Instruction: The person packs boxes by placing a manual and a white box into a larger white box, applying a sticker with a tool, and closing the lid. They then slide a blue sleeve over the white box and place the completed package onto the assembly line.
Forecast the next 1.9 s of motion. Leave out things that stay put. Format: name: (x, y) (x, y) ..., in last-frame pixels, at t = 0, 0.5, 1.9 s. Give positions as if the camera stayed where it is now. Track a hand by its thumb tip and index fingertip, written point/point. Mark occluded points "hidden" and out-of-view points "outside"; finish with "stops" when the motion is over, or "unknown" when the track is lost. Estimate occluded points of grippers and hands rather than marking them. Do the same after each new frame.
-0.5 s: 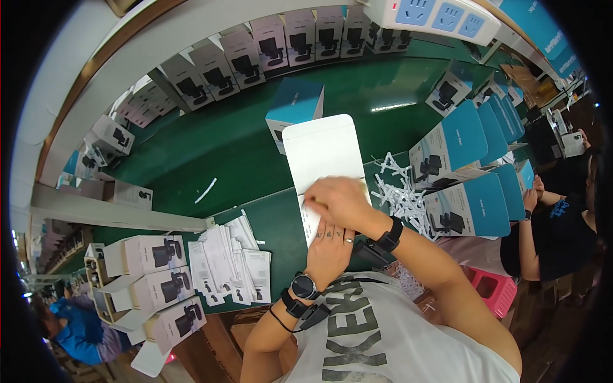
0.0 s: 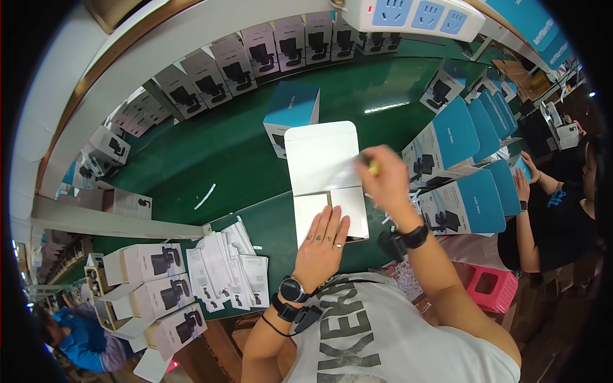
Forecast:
white product box with blue lid: (328, 196) (338, 223) (340, 228)
small yellow-handled tool: (371, 166) (384, 221) (391, 259)
left hand: (340, 244)/(343, 220) (345, 252)/(340, 231) (324, 256)/(317, 223)
right hand: (355, 173)/(360, 158) (386, 221)/(369, 217) (377, 255)/(375, 229)

